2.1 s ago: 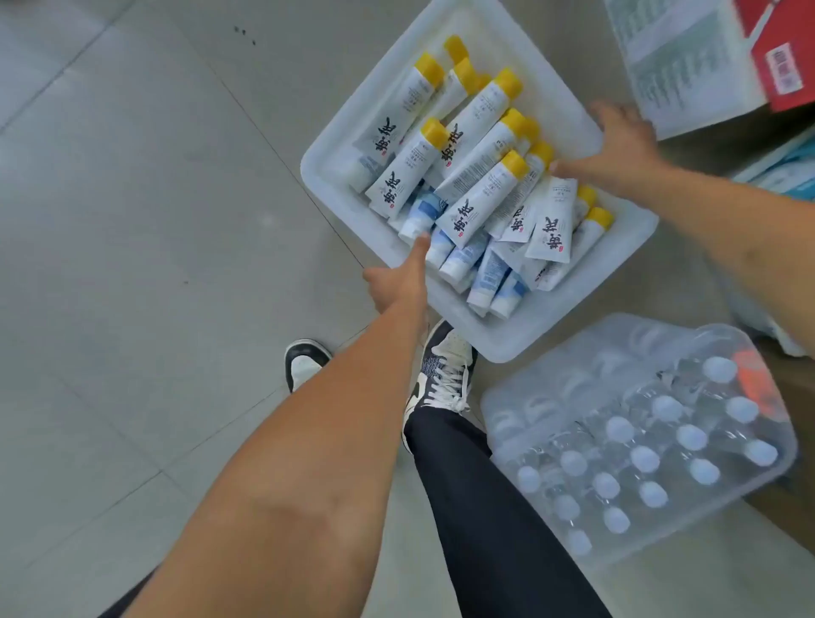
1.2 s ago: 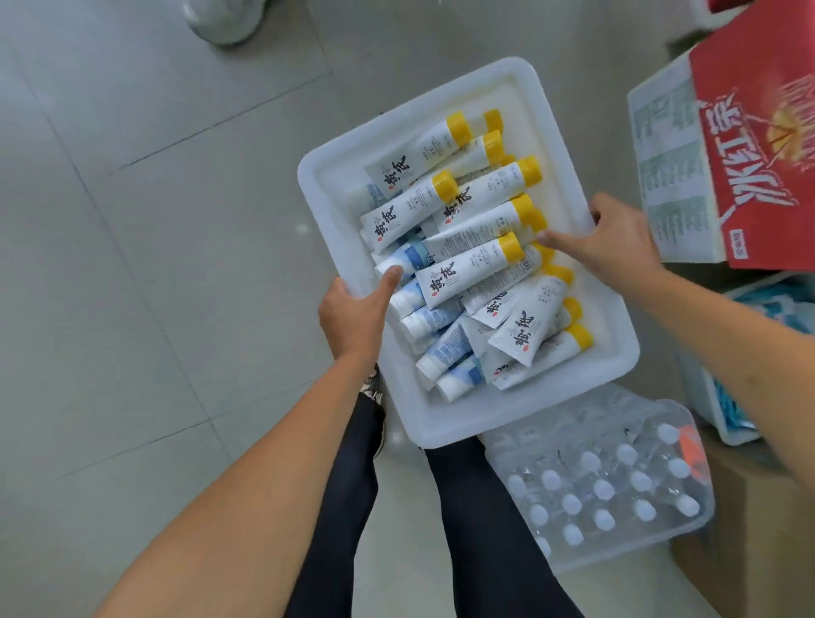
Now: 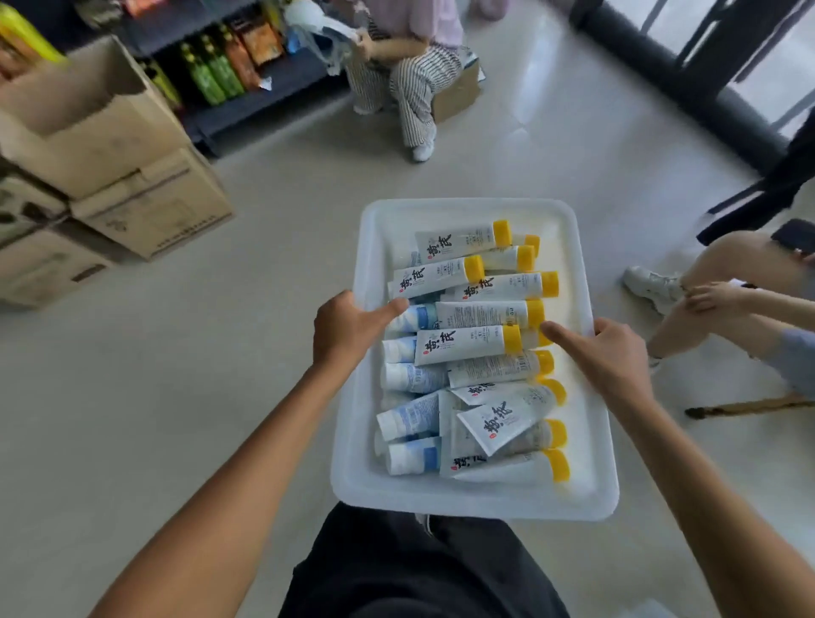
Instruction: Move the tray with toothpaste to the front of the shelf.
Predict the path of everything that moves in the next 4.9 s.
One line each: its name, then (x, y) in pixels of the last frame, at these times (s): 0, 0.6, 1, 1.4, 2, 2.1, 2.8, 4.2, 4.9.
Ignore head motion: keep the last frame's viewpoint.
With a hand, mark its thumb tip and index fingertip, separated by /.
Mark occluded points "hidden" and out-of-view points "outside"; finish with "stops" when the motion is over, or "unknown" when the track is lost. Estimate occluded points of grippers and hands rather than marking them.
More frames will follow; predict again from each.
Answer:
white plastic tray: (474, 359) (280, 337) (120, 343) outside outside outside outside outside outside
left hand: (399, 298)/(348, 318) (99, 331)/(67, 379) outside outside outside outside outside outside outside
right hand: (532, 316)/(565, 345) (244, 275)/(300, 281) (25, 282)/(88, 269) outside outside outside outside outside outside

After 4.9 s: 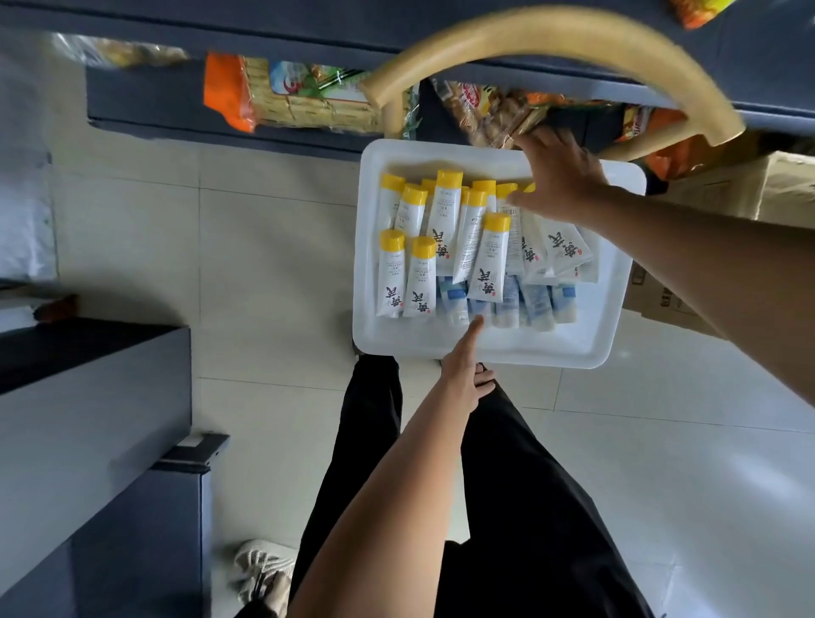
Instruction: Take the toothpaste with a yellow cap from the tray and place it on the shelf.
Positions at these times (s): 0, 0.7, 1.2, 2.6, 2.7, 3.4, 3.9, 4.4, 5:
left hand: (487, 317)/(479, 350) (438, 258)/(406, 244) (430, 259)/(427, 233) unknown
right hand: (510, 202)/(522, 148) (548, 241)/(579, 218) (533, 221)/(559, 197) unknown

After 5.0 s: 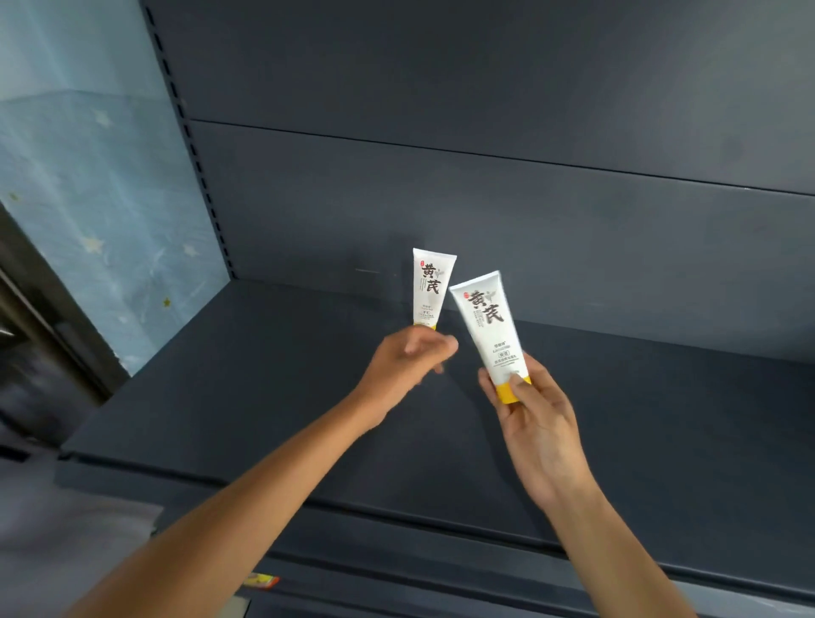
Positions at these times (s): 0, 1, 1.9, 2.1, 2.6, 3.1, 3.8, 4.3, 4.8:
white toothpaste tube with yellow cap: (492, 335) (424, 330) (425, 321) (425, 322) (423, 324) (424, 314) stops
left hand: (453, 344)/(451, 352) (420, 360)/(413, 339) (425, 360)/(413, 341) (424, 362)/(412, 342) (420, 362)/(411, 344) (475, 423)/(451, 397) outside outside outside
right hand: (509, 377)/(500, 352) (415, 371)/(417, 355) (418, 363)/(431, 364) (418, 364)/(431, 364) (421, 366)/(431, 362) (546, 450)/(562, 415) outside outside outside

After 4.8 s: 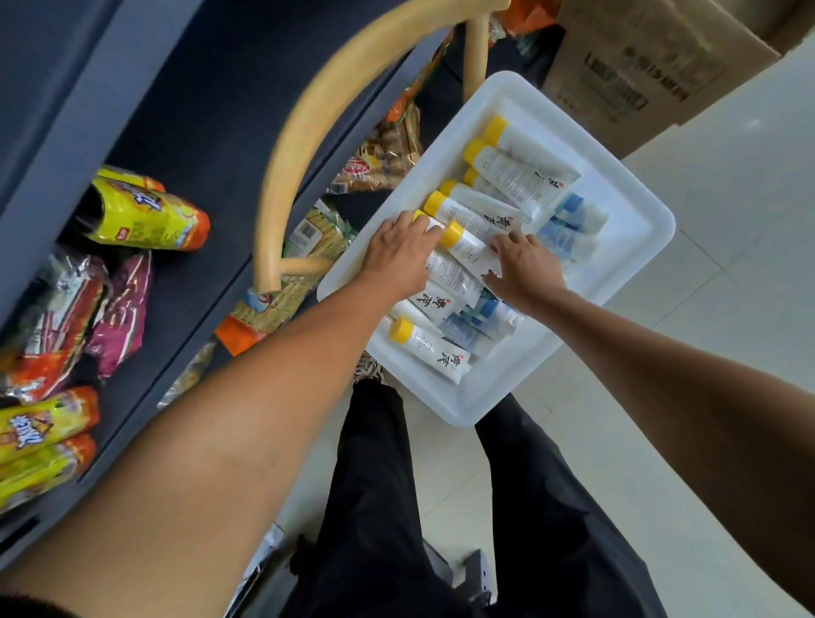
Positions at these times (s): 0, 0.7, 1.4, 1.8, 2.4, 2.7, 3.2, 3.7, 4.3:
white toothpaste tube with yellow cap: (446, 270) (359, 314) hidden hidden hidden hidden hidden hidden hidden
white toothpaste tube with yellow cap: (476, 255) (474, 237) (357, 141) hidden hidden hidden hidden hidden hidden
left hand: (425, 264)/(432, 232) (345, 344)/(317, 336) outside unknown
right hand: (489, 275)/(498, 249) (464, 255)/(474, 229) (408, 192)/(426, 62) unknown

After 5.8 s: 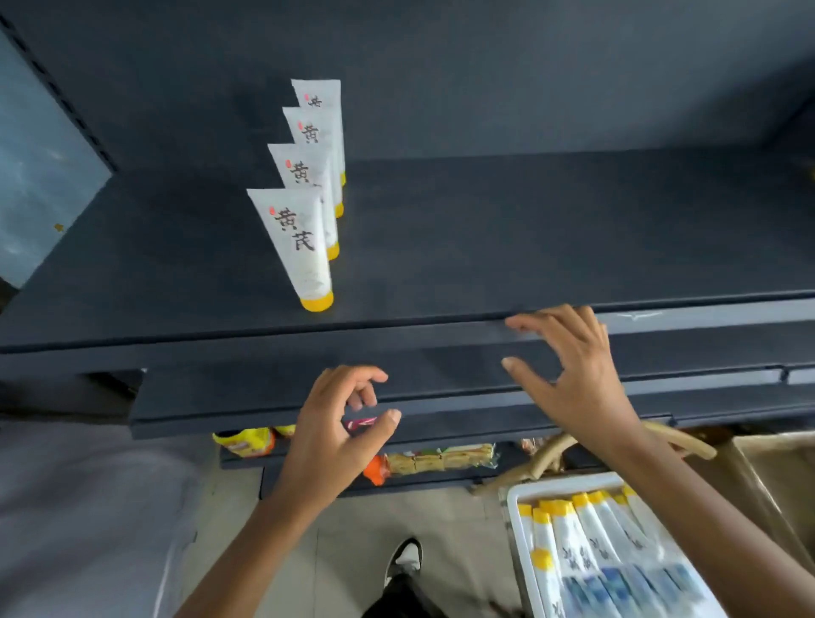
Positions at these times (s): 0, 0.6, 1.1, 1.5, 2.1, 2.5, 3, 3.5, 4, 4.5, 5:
white toothpaste tube with yellow cap: (572, 538) (572, 538) (572, 538) (575, 540) (577, 528) (576, 518) (603, 504) (643, 457) (573, 261) hidden hidden
white toothpaste tube with yellow cap: hidden (658, 524) (658, 524) (658, 524) (658, 524) (649, 520) (671, 542) (780, 568) outside hidden hidden
left hand: (392, 412)/(387, 384) (624, 534)/(597, 498) (614, 535)/(610, 510) (585, 527)/(598, 515) (592, 531)/(582, 510) (595, 533)/(579, 511) (638, 523)/(624, 512) (686, 490)/(666, 454) (615, 299)/(596, 249) unknown
right hand: (507, 356)/(509, 323) (752, 544)/(767, 527) outside/(747, 596) outside/(727, 612) (671, 548)/(672, 531) (635, 515)/(649, 505) (660, 536)/(664, 505) (752, 526)/(758, 520) (789, 443)/(789, 422) unknown

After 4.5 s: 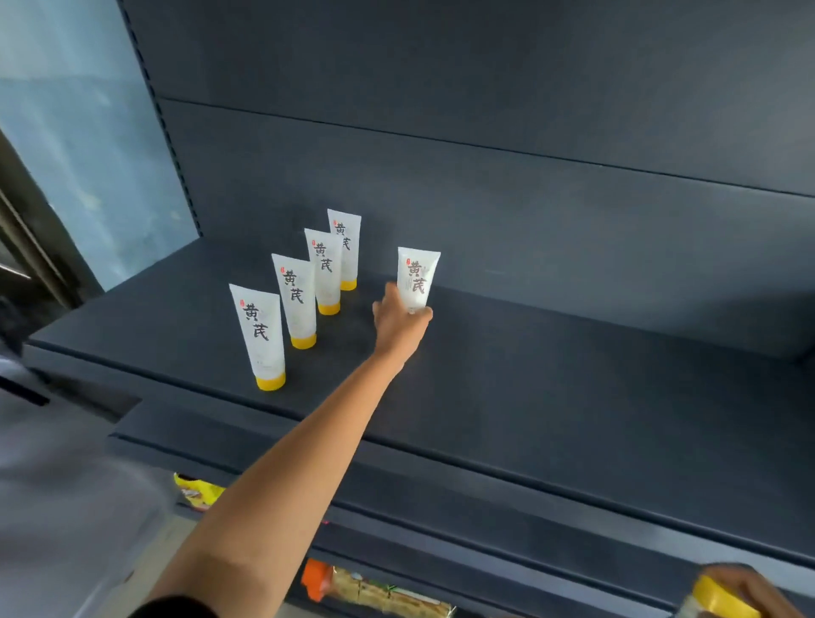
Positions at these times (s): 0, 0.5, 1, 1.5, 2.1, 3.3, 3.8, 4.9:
white toothpaste tube with yellow cap: hidden hidden hidden hidden (478, 358) (389, 269) (391, 271) (438, 344)

